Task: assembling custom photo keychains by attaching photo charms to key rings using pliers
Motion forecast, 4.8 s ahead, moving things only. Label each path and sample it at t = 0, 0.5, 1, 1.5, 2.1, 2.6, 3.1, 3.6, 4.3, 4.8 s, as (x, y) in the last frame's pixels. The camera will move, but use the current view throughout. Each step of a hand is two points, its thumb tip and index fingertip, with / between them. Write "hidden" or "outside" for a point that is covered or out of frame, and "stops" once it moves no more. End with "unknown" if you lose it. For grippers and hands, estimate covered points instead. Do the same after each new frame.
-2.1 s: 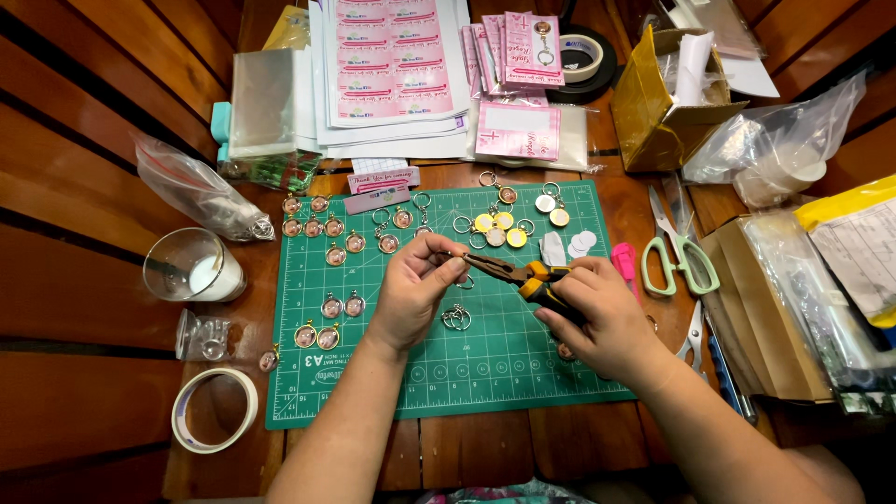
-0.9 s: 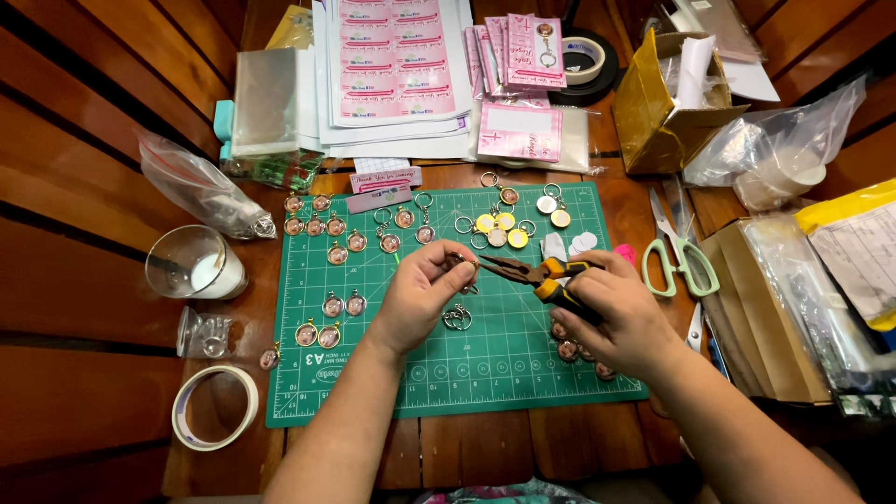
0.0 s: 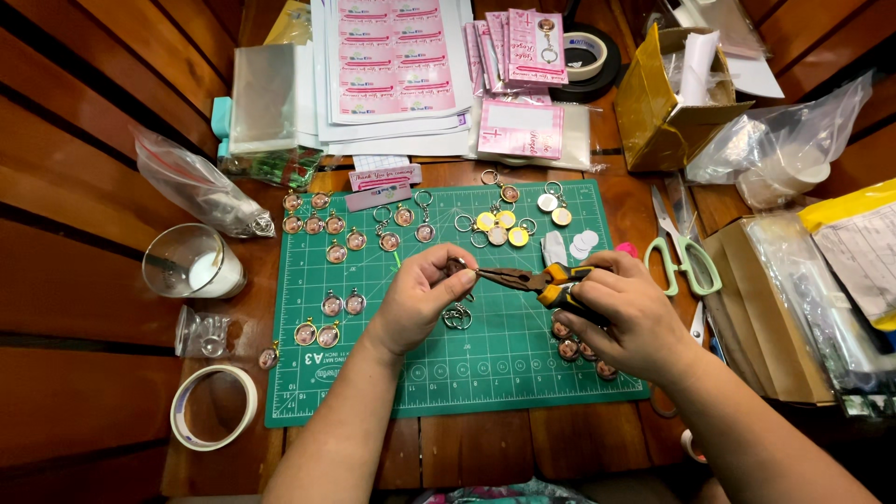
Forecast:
yellow and black needle-nose pliers: (553, 286) (553, 291) (561, 278) (562, 273) (562, 281) (560, 283) (630, 265) (699, 327) (704, 319) (677, 286)
photo charm keychain with ring: (461, 270) (457, 271) (469, 281) (471, 285) (468, 290) (466, 289) (453, 280) hidden hidden hidden
left hand: (472, 274)/(479, 268) (470, 275)/(475, 271) (475, 275)/(482, 275) (476, 282)/(479, 281) (476, 291)/(475, 294) (472, 289)/(471, 291) (469, 288)/(469, 287) (544, 306)/(535, 294) (612, 331)/(595, 320) (502, 320)/(499, 316)
right hand: (558, 314)/(571, 304) (556, 320)/(571, 311) (558, 310)/(583, 299) (567, 301)/(589, 292) (573, 305)/(598, 296) (566, 308)/(593, 295) (628, 303)/(634, 295) (701, 350)/(681, 364) (706, 349)/(701, 356) (665, 316)/(686, 329)

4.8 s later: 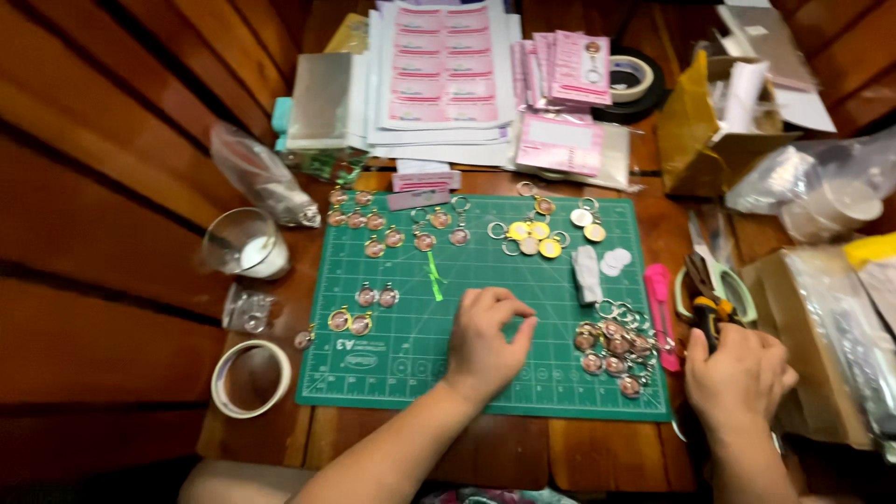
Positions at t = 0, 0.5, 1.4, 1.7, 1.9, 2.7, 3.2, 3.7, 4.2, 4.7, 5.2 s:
small white, purple and orange packet: (587, 274) (587, 274) (574, 264) (569, 270) (570, 272) (559, 268) (515, 268) (503, 261) (520, 256) (535, 263) (519, 273)
left hand: (533, 319)/(530, 315) (442, 290)/(441, 287) (567, 278)/(557, 253) (557, 277)/(552, 250) (554, 282)/(549, 253) (551, 280)/(545, 253) (499, 277)/(496, 252) (481, 270)/(480, 256) (496, 259)/(480, 240) (508, 263)/(498, 248) (513, 239)/(524, 279)
right hand: (696, 334)/(716, 350) (691, 313)/(714, 302) (575, 286)/(582, 263) (584, 278)/(585, 256) (590, 280)/(583, 270) (571, 278)/(575, 274) (536, 277)/(539, 249) (525, 267)/(527, 232) (549, 268)/(560, 227) (566, 272)/(576, 246) (520, 286)/(530, 263)

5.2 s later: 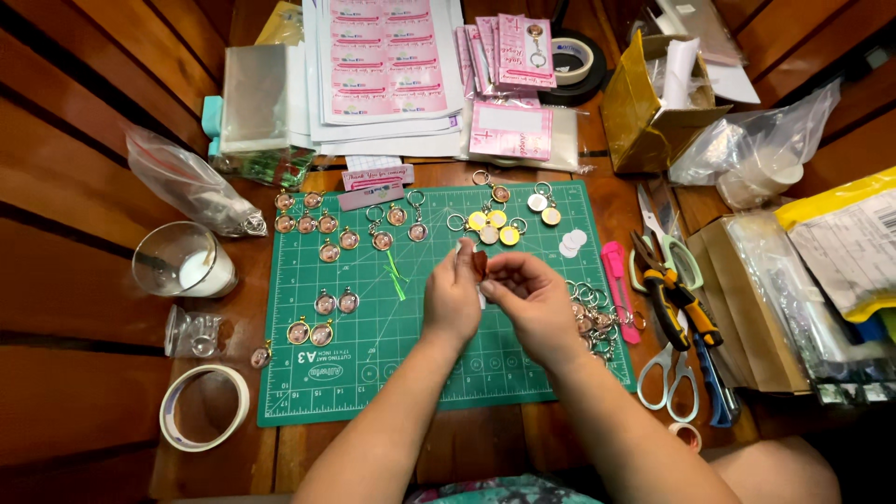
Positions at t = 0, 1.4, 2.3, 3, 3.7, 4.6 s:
left hand: (469, 239)/(483, 277) (383, 278)/(376, 271) (390, 271)/(388, 264) (391, 284)/(396, 282) (394, 287)/(397, 285) (449, 332)/(442, 309)
right hand: (480, 285)/(488, 261) (650, 77)/(668, 85) (674, 69)/(681, 76) (692, 13)/(686, 16) (480, 274)/(469, 268) (478, 283)/(474, 275)

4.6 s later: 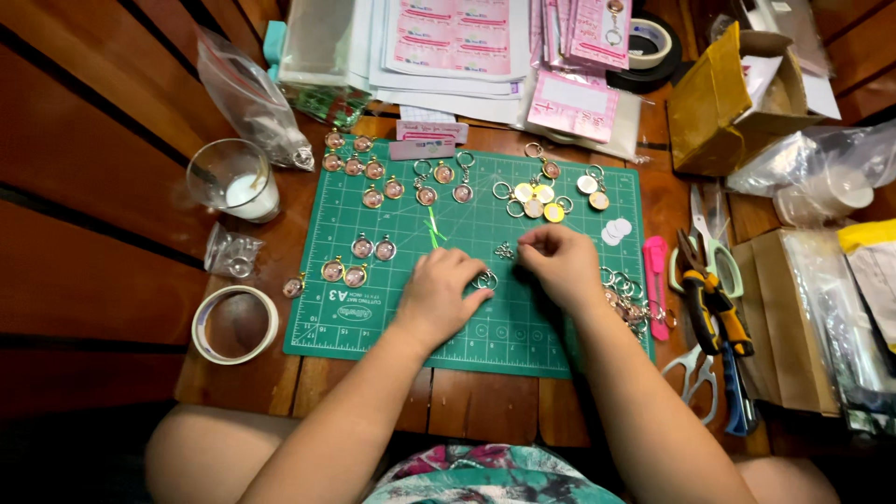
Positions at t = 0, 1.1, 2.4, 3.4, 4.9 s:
silver key ring with short chain: (484, 280) (482, 261) (507, 289) (506, 265) hidden
left hand: (487, 294)/(484, 272) (488, 257)/(486, 259) (522, 268)/(512, 261) (509, 261)/(514, 246) (526, 260)/(538, 250)
right hand: (524, 252)/(520, 243) (520, 280)/(513, 269) (513, 287)/(512, 294) (530, 264)/(524, 253) (531, 251)/(530, 244)

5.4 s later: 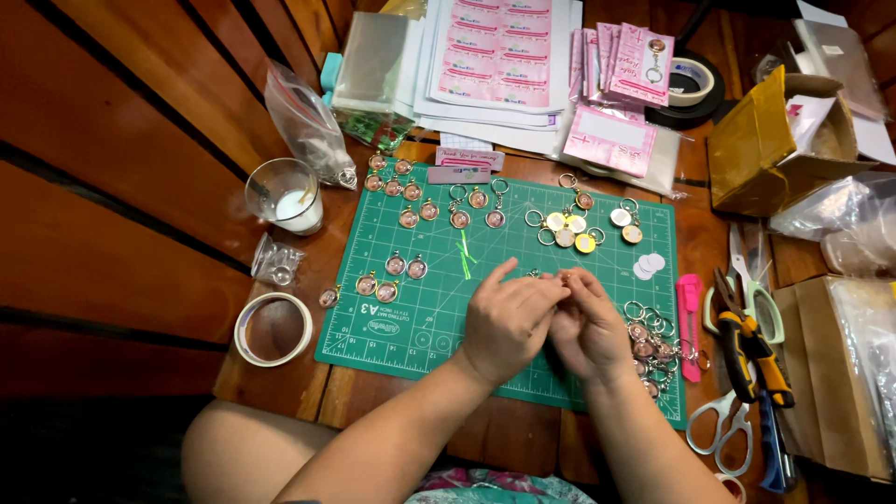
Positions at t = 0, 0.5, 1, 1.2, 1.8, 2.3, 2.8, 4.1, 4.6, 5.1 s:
round gold-rimmed photo charm: (412, 192) (412, 192) (459, 215) (481, 226) (557, 264) (564, 270) (569, 277) hidden (568, 277) (557, 266)
silver key ring with short chain: hidden (598, 289) (610, 296) (600, 297) (578, 281) (568, 285) (571, 289) hidden hidden hidden
left hand: (556, 297)/(569, 290) (378, 198)/(377, 191) (415, 197)/(405, 190) (419, 198)/(407, 188) (554, 265)/(556, 252) (557, 267)/(560, 256) (566, 277)/(567, 263) (560, 299)/(564, 304) (581, 290)/(582, 268) (572, 276)/(573, 264)
right hand: (575, 277)/(566, 274) (623, 284)/(626, 276) (627, 287)/(629, 276) (623, 287)/(625, 277) (585, 274)/(587, 265) (578, 271)/(579, 263) (579, 273)/(577, 268) (566, 300)/(565, 293) (586, 276)/(586, 273) (583, 273)/(582, 271)

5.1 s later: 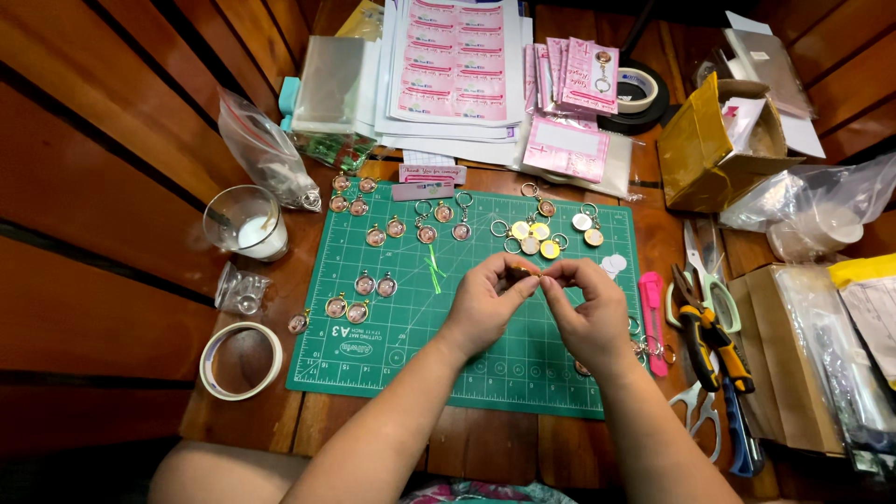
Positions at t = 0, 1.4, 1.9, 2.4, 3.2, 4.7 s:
yellow and black needle-nose pliers: (703, 325) (704, 313) (631, 312) (573, 311) (573, 309) (578, 305)
round gold-rimmed photo charm: (521, 272) (472, 247) (497, 266) stops
left hand: (537, 280)/(537, 269) (477, 251)/(478, 242) (504, 270)/(508, 261) (509, 276)/(515, 268) stops
right hand: (546, 276)/(545, 274) (688, 340)/(713, 334) (635, 338)/(622, 336) (570, 341)/(583, 343) (568, 335)/(584, 338) (571, 333)/(585, 329)

